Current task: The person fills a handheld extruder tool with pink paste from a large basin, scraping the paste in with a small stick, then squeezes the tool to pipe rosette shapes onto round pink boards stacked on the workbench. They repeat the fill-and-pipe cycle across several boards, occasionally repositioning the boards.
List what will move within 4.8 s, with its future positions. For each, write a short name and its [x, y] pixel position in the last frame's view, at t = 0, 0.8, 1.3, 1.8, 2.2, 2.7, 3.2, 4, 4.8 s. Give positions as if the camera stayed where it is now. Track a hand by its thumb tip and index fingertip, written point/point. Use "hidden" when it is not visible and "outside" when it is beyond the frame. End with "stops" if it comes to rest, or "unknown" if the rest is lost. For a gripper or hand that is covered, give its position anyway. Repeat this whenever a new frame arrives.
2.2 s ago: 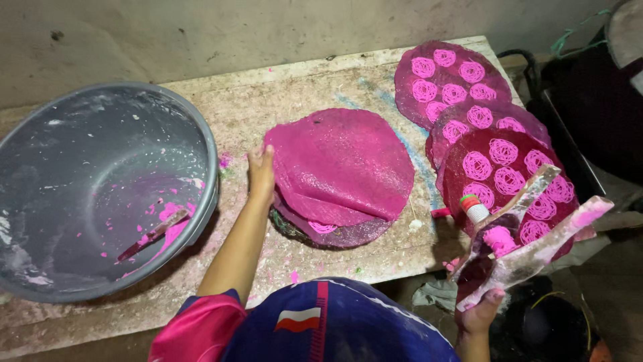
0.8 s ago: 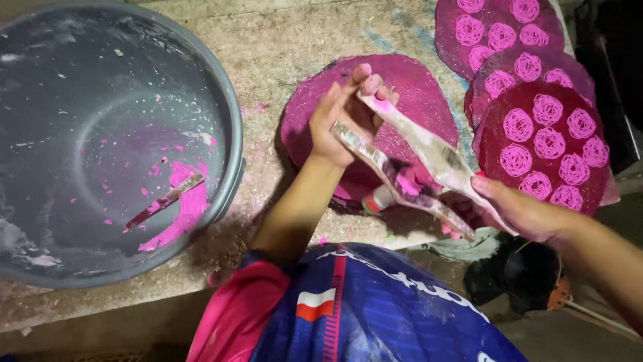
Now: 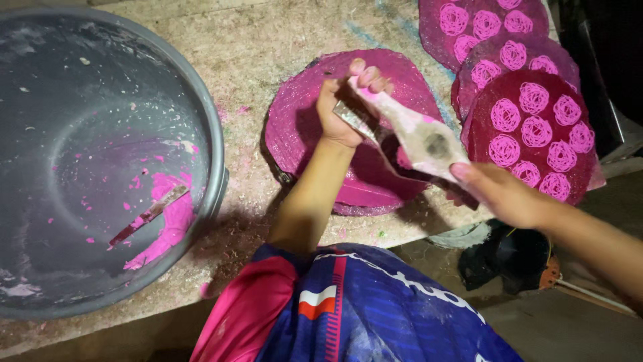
wooden handheld extruder press: [418, 147] [429, 136] [428, 133] [446, 148] [447, 125] [459, 109] [457, 103] [439, 73] [447, 57]
left hand: [336, 79]/[352, 74] [354, 61]/[371, 66] [375, 138]/[369, 122] [371, 51]/[406, 61] [369, 40]/[389, 61] [378, 32]/[398, 52] [411, 75]/[426, 104] outside/[389, 16] outside/[399, 3]
right hand: [459, 168]/[450, 195] [469, 156]/[463, 182] [466, 157]/[451, 170] [489, 160]/[460, 188] [485, 139]/[483, 176] [488, 133]/[490, 158] [494, 127]/[488, 144] [473, 91]/[467, 106] [480, 77]/[475, 92]

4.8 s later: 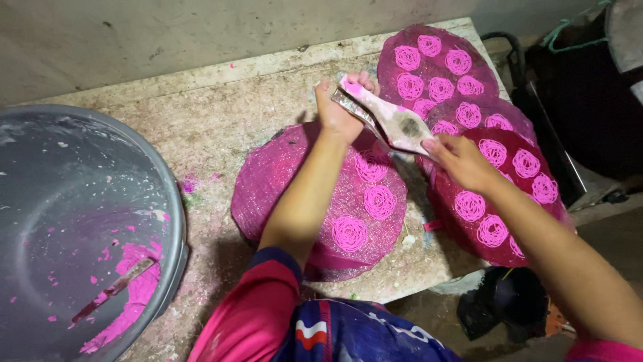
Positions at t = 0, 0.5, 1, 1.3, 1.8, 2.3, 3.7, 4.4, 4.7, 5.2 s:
wooden handheld extruder press: [398, 127] [407, 121] outside outside outside outside outside [30, 290] [4, 294] outside
small flat scraping stick: [114, 289] [114, 289] [114, 289] [114, 289] [146, 255] [169, 231] [105, 303] outside outside outside
left hand: [325, 76]/[348, 84] [367, 118]/[360, 108] [228, 347]/[275, 341] outside outside/[44, 355] outside outside [56, 306]/[30, 267] [22, 327]/outside outside
right hand: [430, 143]/[431, 154] [425, 142]/[428, 147] outside/[296, 348] outside [66, 268]/[13, 268] [176, 241]/[174, 230] [95, 325]/[114, 298] outside outside [55, 328]/[41, 300]

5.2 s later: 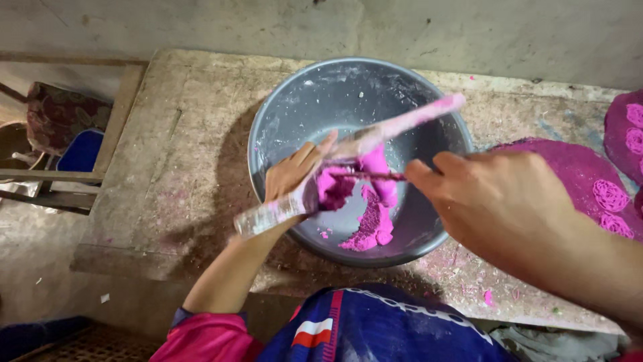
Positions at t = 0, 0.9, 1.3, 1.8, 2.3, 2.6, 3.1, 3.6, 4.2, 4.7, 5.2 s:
wooden handheld extruder press: [335, 175] [314, 135] [291, 122] [476, 232] [573, 293] [631, 234] outside [620, 218] [611, 200] [589, 208] [632, 237]
small flat scraping stick: [374, 176] [368, 157] [366, 195] [382, 208] [398, 220] stops
left hand: [324, 185]/[326, 135] [314, 153]/[306, 120] [302, 144]/[290, 122] [423, 261]/[427, 231] [553, 316]/[549, 283] [607, 276]/[608, 238] [592, 175]/[622, 153] [535, 155]/[555, 152] [539, 135]/[561, 137] [516, 210]/[510, 201] [580, 155]/[619, 144]
right hand: [458, 204]/[438, 183] [385, 188]/[374, 163] [394, 213]/[383, 198] [574, 219]/[497, 159] [626, 328]/outside outside/[639, 251] outside outside/[628, 265] outside/[627, 257] outside/[604, 235] outside/[621, 282]

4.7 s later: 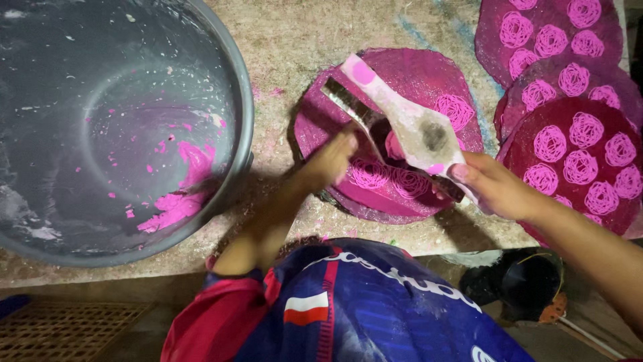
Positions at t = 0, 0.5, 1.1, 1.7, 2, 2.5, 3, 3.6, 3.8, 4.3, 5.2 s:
wooden handheld extruder press: [414, 137] [433, 173] [457, 110] [457, 92] [445, 99] [456, 106] [459, 61] [461, 45] [460, 48] [437, 71] [398, 56]
left hand: [347, 148]/[355, 133] [337, 90]/[406, 61] [370, 29]/[387, 41] [376, 3]/[398, 11] [401, 82]/[412, 87] [371, 16]/[412, 18] outside/[396, 1] outside [404, 7]/[438, 52] [349, 9]/[387, 15] outside/[328, 7]
right hand: [457, 168]/[432, 165] [485, 193]/[452, 208] [499, 130]/[489, 167] [500, 117]/[488, 132] [490, 124]/[478, 136] [512, 115]/[476, 143] [494, 79]/[492, 114] [505, 64]/[501, 85] [497, 70]/[494, 91] [482, 85]/[467, 120] [435, 61]/[433, 76]

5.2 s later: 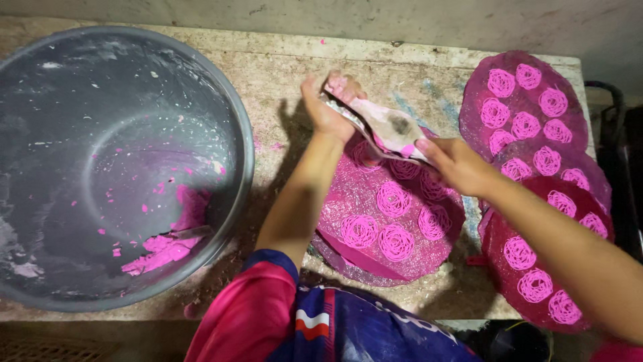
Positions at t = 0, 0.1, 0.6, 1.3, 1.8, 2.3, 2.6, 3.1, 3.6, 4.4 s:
wooden handheld extruder press: [390, 131] [396, 127] [403, 122] [484, 163] [497, 204] outside outside [135, 203] [7, 192] [38, 190]
small flat scraping stick: [187, 234] [187, 234] [187, 234] [187, 234] [187, 234] [187, 234] [187, 234] [170, 217] [152, 199] [227, 203]
left hand: [309, 68]/[331, 85] [315, 71]/[337, 85] [352, 100]/[379, 126] [359, 137]/[362, 134] [345, 171]/[327, 109] outside/[249, 344] [83, 352]/[114, 336] [129, 245]/[141, 232] [48, 206]/outside [36, 240]/[53, 230]
right hand: [422, 139]/[421, 149] [426, 138]/[428, 152] [434, 142]/[436, 154] [502, 209]/[469, 205] [481, 255]/[464, 241] outside/[302, 337] outside [90, 250]/[21, 228] [40, 243]/[16, 223] [202, 233]/[195, 224]

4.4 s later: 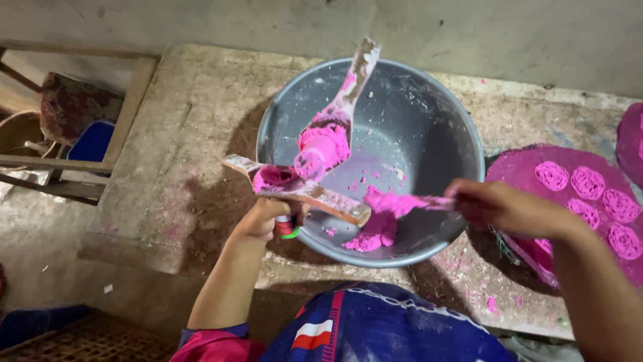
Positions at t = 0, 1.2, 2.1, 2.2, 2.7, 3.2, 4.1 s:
wooden handheld extruder press: [303, 169] [347, 157] [303, 127] [310, 140] [349, 177] [317, 130] [355, 185]
small flat scraping stick: [420, 203] [422, 145] [408, 182] [416, 178] [372, 195] [364, 189] hidden
left hand: [294, 209]/[303, 203] [348, 201]/[333, 137] [319, 157]/[283, 109] [318, 158]/[283, 110] [350, 194]/[351, 160] [324, 156]/[316, 123] [357, 205]/[362, 176]
right hand: [457, 213]/[445, 207] [454, 168]/[437, 147] [444, 194]/[428, 184] [450, 190]/[433, 179] [412, 217]/[379, 198] [387, 208]/[375, 183] [414, 222]/[399, 205]

